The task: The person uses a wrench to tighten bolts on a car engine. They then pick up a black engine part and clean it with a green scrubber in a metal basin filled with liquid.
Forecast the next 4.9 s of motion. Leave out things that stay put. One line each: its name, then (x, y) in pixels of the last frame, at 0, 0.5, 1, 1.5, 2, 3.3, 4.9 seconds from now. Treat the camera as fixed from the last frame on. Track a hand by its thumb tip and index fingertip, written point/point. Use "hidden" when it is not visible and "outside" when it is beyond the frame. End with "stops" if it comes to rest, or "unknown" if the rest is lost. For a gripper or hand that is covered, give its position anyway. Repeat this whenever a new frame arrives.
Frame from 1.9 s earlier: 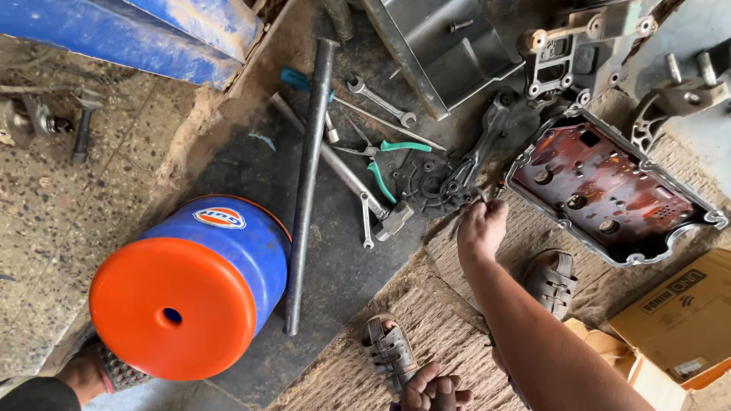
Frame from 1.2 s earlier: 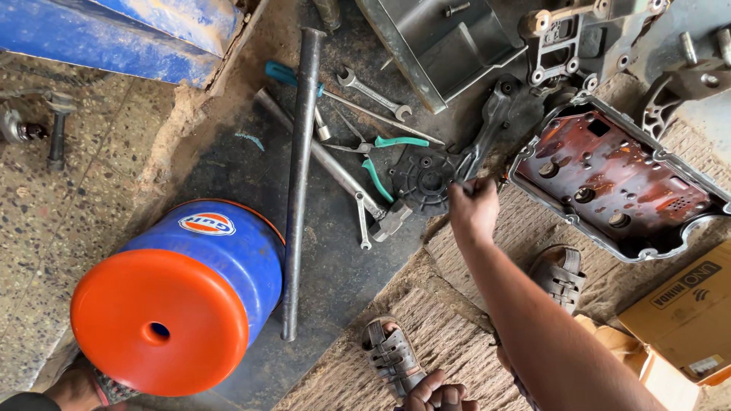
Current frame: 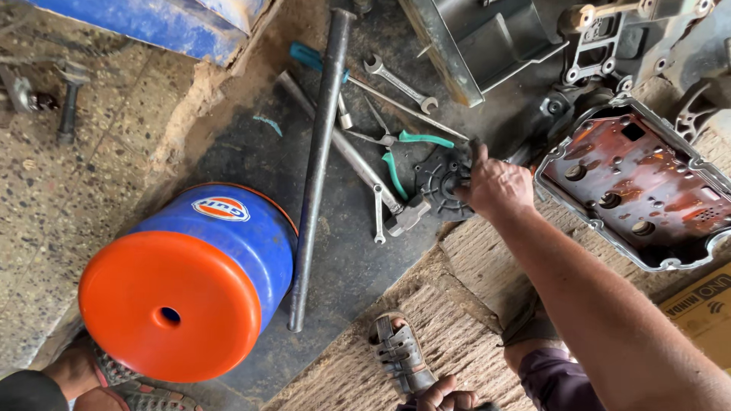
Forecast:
black engine part with round hole and arm: (463, 174) (468, 184) (428, 338) (389, 355) outside hidden hidden
left hand: (461, 360)/(469, 363) (459, 373)/(456, 366) (436, 381)/(416, 360) (371, 400)/(372, 380) outside unknown
right hand: (449, 190)/(482, 142) (449, 189)/(488, 161) (429, 338)/(433, 297) (492, 243)/(512, 230) (567, 373)/(576, 370) outside outside

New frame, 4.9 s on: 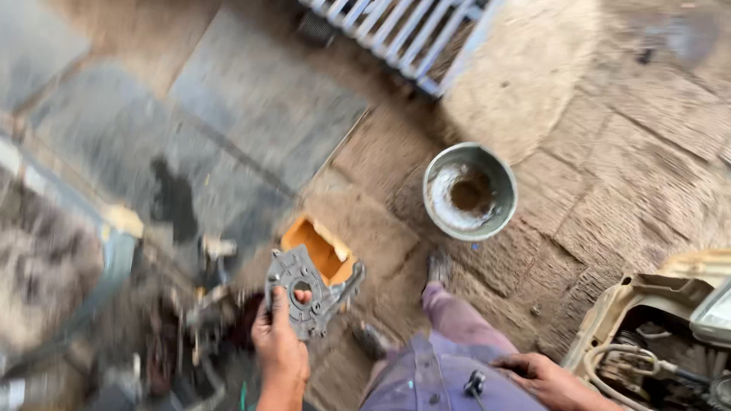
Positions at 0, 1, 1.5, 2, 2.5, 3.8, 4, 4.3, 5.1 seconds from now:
black engine part with round hole and arm: (306, 292) hidden hidden hidden outside (717, 73) (720, 34) (620, 179) (586, 236)
green scrubber: hidden hidden outside outside outside outside outside outside (558, 395)
green wad of scrubber fibres: hidden hidden hidden hidden (523, 361) (543, 105) (577, 81) (501, 226) (429, 314)
left hand: (277, 289)/(289, 286) (563, 159)/(555, 156) unknown
right hand: (488, 358)/(478, 344) (648, 407)/outside outside outside outside outside outside outside (545, 403)/(562, 398)

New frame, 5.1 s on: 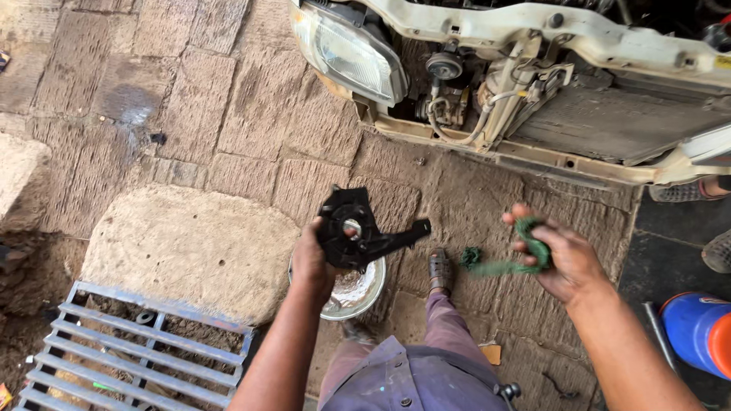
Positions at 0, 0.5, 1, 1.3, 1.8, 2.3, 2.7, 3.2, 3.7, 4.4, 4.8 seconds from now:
black engine part with round hole and arm: (356, 232) (256, 249) (162, 279) (201, 275) (280, 255) (288, 244) (302, 247) (304, 247) (317, 244) (324, 247) (326, 255)
green scrubber: (530, 245) (398, 271) (399, 315) (371, 282) (344, 266) (333, 264) (346, 259) (350, 258) (338, 258) (313, 248) (330, 240)
left hand: (315, 222)/(336, 218) (210, 260)/(227, 243) (118, 288)/(140, 272) (160, 285)/(178, 273) (257, 261)/(269, 252) (265, 244)/(278, 237) (282, 243)/(292, 242) (286, 241)/(296, 241) (304, 238)/(318, 240) (311, 244)/(326, 249) (314, 247)/(329, 250)
right hand: (535, 229)/(522, 211) (416, 260)/(413, 250) (410, 305)/(417, 296) (380, 287)/(381, 276) (346, 293)/(352, 275) (349, 283)/(347, 267) (352, 281)/(352, 267) (359, 270)/(358, 266) (343, 264)/(349, 258) (321, 256)/(318, 250) (332, 251)/(331, 245)

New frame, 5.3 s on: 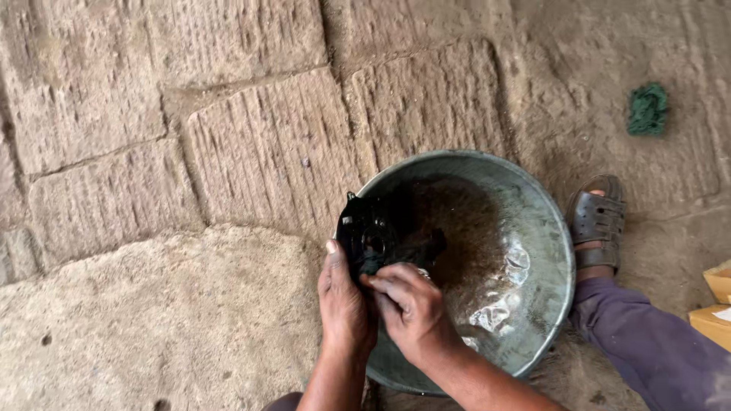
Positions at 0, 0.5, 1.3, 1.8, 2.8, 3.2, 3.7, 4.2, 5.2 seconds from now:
black engine part with round hole and arm: (377, 237) (378, 238) (377, 237) (381, 243) (372, 246) (368, 251) (350, 258) (349, 259) (344, 267)
green scrubber: (371, 268) (392, 272) (407, 248) (409, 229) (412, 246) (426, 258) (438, 247) (430, 262) (408, 240)
left hand: (332, 244)/(366, 237) (332, 245)/(363, 238) (332, 247)/(362, 233) (340, 249)/(371, 238) (321, 253)/(349, 240) (318, 256)/(346, 242) (299, 266)/(320, 245) (294, 263)/(322, 245) (294, 270)/(318, 256)
right hand: (380, 291)/(372, 276) (398, 271)/(394, 259) (406, 265)/(403, 251) (409, 227)/(406, 219) (414, 262)/(409, 248) (419, 265)/(418, 257) (434, 260)/(438, 249) (421, 265)/(423, 254) (412, 256)/(406, 240)

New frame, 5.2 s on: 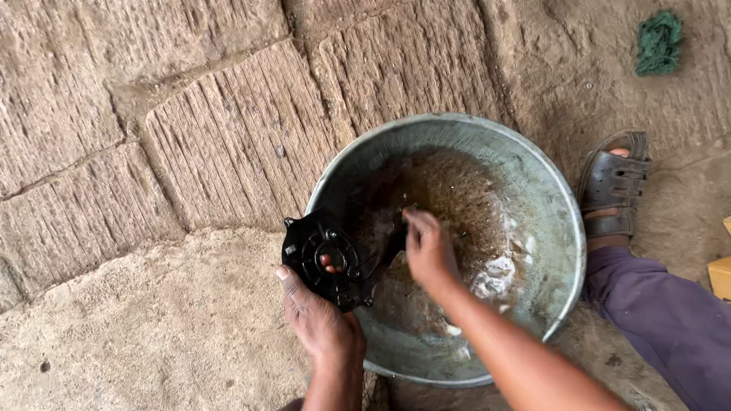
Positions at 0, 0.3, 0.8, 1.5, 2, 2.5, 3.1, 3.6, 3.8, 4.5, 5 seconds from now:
black engine part with round hole and arm: (333, 260) (335, 260) (332, 260) (337, 257) (334, 258) (372, 243) (385, 282) (346, 276) (343, 275) (354, 266) (354, 254)
green scrubber: (402, 219) (405, 225) (399, 239) (379, 260) (399, 210) (436, 239) (408, 243) (407, 235) (393, 248) (340, 241) (348, 303)
left hand: (277, 272)/(305, 251) (277, 274)/(305, 253) (279, 273)/(309, 249) (284, 271)/(314, 253) (281, 268)/(310, 250) (342, 258)/(368, 246) (344, 265)/(356, 251) (300, 274)/(308, 247) (290, 271)/(310, 249) (316, 255)/(349, 248) (321, 254)/(346, 244)
right hand: (407, 236)/(400, 219) (409, 235)/(403, 222) (398, 250)/(391, 243) (384, 277)/(374, 269) (407, 214)/(400, 201) (440, 231)/(435, 229) (409, 250)/(415, 237) (417, 257)/(406, 250) (417, 271)/(394, 256) (346, 256)/(337, 245) (355, 294)/(338, 282)

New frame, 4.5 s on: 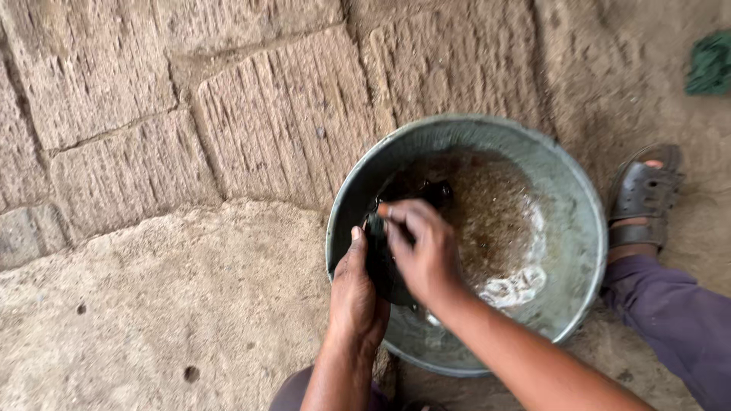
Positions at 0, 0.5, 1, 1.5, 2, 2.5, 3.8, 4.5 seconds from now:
black engine part with round hole and arm: (385, 249) (386, 237) (394, 236) (389, 249) (388, 250) (391, 255) (377, 261) (373, 267)
green scrubber: (378, 221) (378, 281) (389, 262) (409, 279) (403, 245) (389, 204) (430, 212) (380, 212)
left hand: (351, 234)/(380, 232) (355, 233)/(378, 228) (348, 236)/(377, 231) (345, 236)/(371, 236) (346, 236)/(373, 241) (350, 242)/(374, 239) (330, 249)/(354, 246) (326, 254)/(349, 253)
right hand: (382, 236)/(374, 225) (386, 275)/(371, 260) (401, 295)/(391, 282) (422, 301)/(405, 281) (411, 253)/(402, 239) (392, 221)/(383, 209) (418, 221)/(423, 209) (388, 223)/(388, 211)

